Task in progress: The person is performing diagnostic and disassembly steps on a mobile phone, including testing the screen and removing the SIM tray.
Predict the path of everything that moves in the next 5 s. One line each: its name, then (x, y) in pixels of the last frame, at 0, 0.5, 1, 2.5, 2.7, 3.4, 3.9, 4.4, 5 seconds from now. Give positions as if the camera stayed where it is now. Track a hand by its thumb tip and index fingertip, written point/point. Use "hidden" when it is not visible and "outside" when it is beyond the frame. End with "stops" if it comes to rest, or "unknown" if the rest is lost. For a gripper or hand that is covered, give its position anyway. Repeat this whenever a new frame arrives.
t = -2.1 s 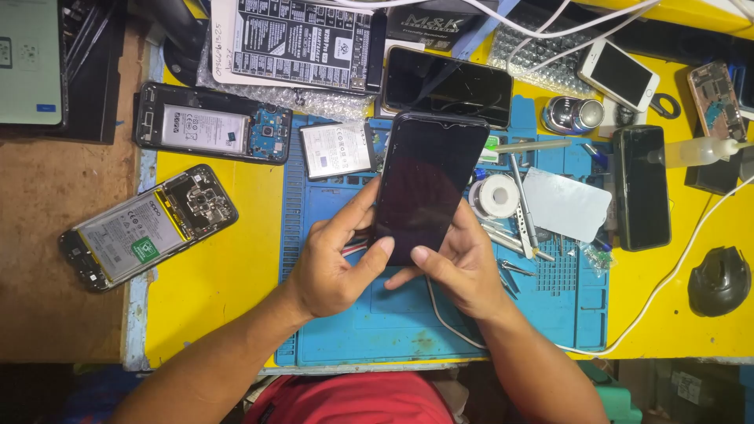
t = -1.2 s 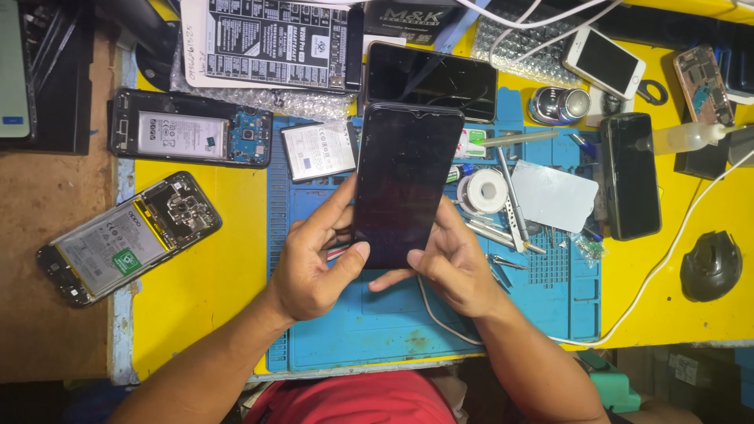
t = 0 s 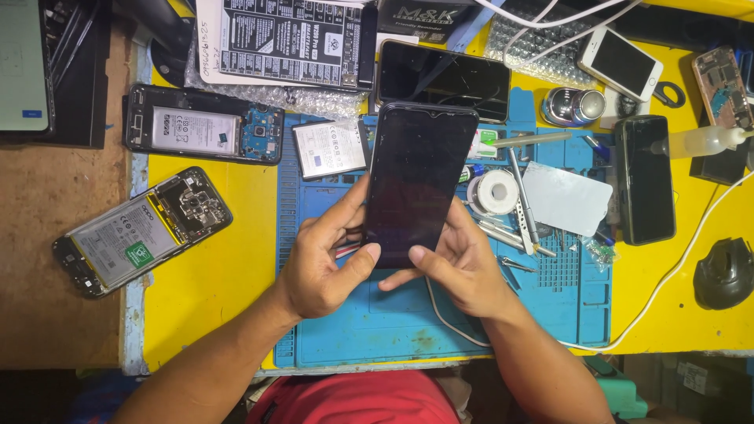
black smartphone: (416, 186) (423, 188) (418, 189) (407, 191) (406, 192) (396, 196) (398, 196) (398, 196) (404, 194)
left hand: (370, 252)/(376, 177) (380, 254)/(384, 180) (380, 246)/(379, 179) (370, 249)/(372, 178) (370, 249)/(372, 178) (378, 237)/(368, 183) (371, 243)/(370, 183) (377, 237)/(371, 184) (367, 256)/(373, 181)
right hand: (412, 252)/(411, 184) (411, 246)/(412, 196) (408, 246)/(407, 193) (403, 268)/(406, 185) (406, 270)/(406, 188) (401, 270)/(397, 191) (407, 265)/(398, 186) (407, 272)/(397, 189) (412, 269)/(402, 188)

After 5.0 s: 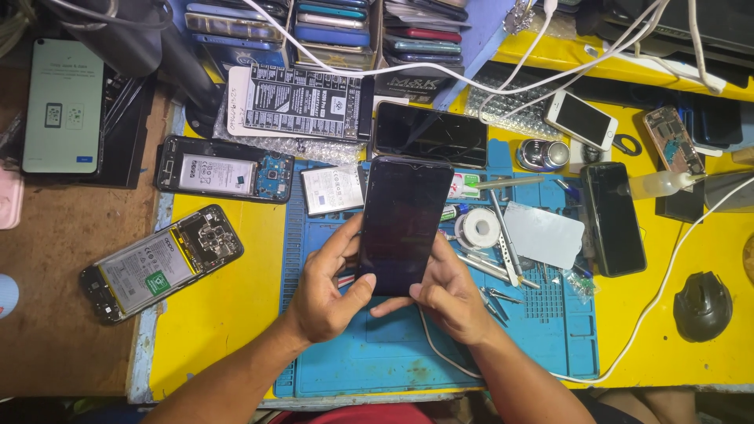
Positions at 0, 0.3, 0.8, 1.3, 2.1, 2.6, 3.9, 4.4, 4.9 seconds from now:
black smartphone: (402, 225) (403, 225) (405, 225) (404, 226) (401, 229) (404, 231) (400, 245) stops
left hand: (369, 279)/(375, 214) (371, 282)/(375, 210) (370, 282)/(374, 213) (367, 284)/(373, 216) (367, 280)/(373, 215) (361, 238)/(360, 260) (357, 236)/(365, 254) (354, 232)/(362, 261) (349, 229)/(362, 263)
right hand: (409, 292)/(400, 219) (411, 291)/(399, 224) (407, 282)/(400, 225) (424, 265)/(403, 218) (412, 289)/(402, 227) (420, 290)/(408, 227) (422, 298)/(401, 227) (412, 305)/(405, 218) (398, 312)/(397, 226)

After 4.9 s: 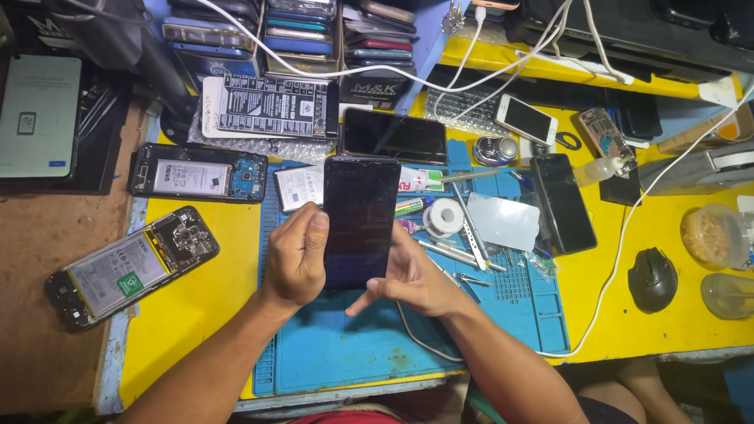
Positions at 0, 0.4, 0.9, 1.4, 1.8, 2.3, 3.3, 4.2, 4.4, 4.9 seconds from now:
black smartphone: (358, 224) (351, 227) (338, 236) (344, 231) (346, 230) (345, 229) (346, 229) (353, 224) stops
left hand: (313, 210)/(328, 245) (305, 204)/(323, 207) (299, 199)/(314, 201) (293, 202)/(320, 215) (297, 204)/(323, 217) (297, 205)/(323, 218) (297, 206)/(323, 215) (329, 226)/(333, 200) (336, 230)/(331, 198) (312, 213)/(335, 196)
right hand: (364, 288)/(358, 206) (361, 297)/(351, 211) (352, 302)/(339, 216) (358, 294)/(345, 213) (357, 290)/(345, 215) (357, 289)/(344, 215) (356, 292)/(345, 214) (360, 285)/(351, 211) (359, 284)/(351, 211) (364, 280)/(353, 208)

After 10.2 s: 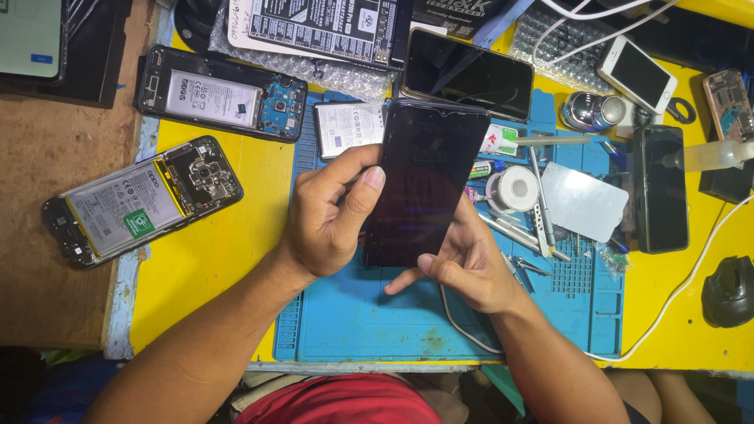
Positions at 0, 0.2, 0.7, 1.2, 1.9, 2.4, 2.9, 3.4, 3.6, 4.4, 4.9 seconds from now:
black smartphone: (422, 184) (422, 183) (441, 175) (434, 180) (432, 184) (433, 182) (432, 182) (432, 182) (434, 184) (429, 185) (429, 180)
left hand: (362, 174)/(392, 162) (364, 173)/(393, 163) (395, 209)/(407, 162) (383, 224)/(404, 158) (381, 230)/(404, 158) (380, 230)/(403, 159) (379, 231)/(402, 159) (382, 232)/(403, 159) (382, 237)/(403, 164) (376, 242)/(402, 161) (369, 236)/(393, 159)
right hand: (421, 265)/(420, 175) (420, 264)/(419, 173) (438, 258)/(440, 165) (440, 267)/(435, 168) (428, 259)/(426, 172) (428, 256)/(429, 171) (426, 253)/(430, 169) (424, 243)/(428, 168) (423, 243)/(425, 172) (425, 259)/(426, 177) (424, 260)/(427, 175)

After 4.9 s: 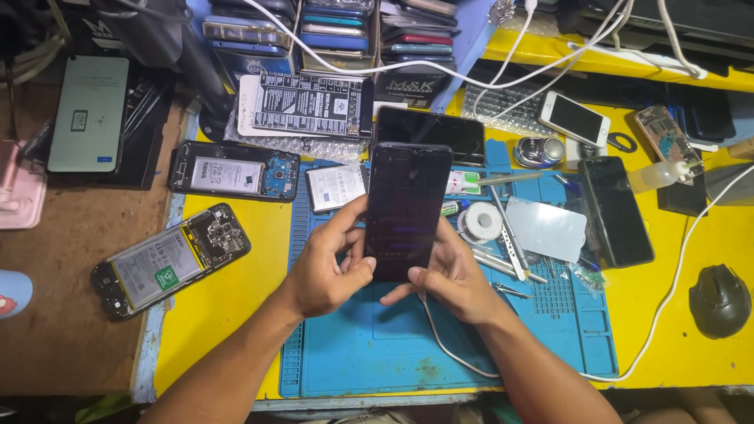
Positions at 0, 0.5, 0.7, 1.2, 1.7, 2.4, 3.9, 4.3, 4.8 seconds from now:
left hand: (363, 264)/(376, 200) (367, 263)/(379, 203) (371, 263)/(381, 203) (369, 261)/(378, 201) (366, 259)/(381, 198) (365, 259)/(381, 201) (354, 215)/(374, 191) (359, 221)/(375, 200) (365, 217)/(381, 197)
right hand: (408, 276)/(402, 208) (409, 276)/(401, 206) (408, 276)/(400, 207) (414, 284)/(402, 207) (413, 291)/(401, 210) (396, 294)/(393, 208) (404, 263)/(392, 210) (407, 266)/(393, 214) (411, 264)/(394, 209)

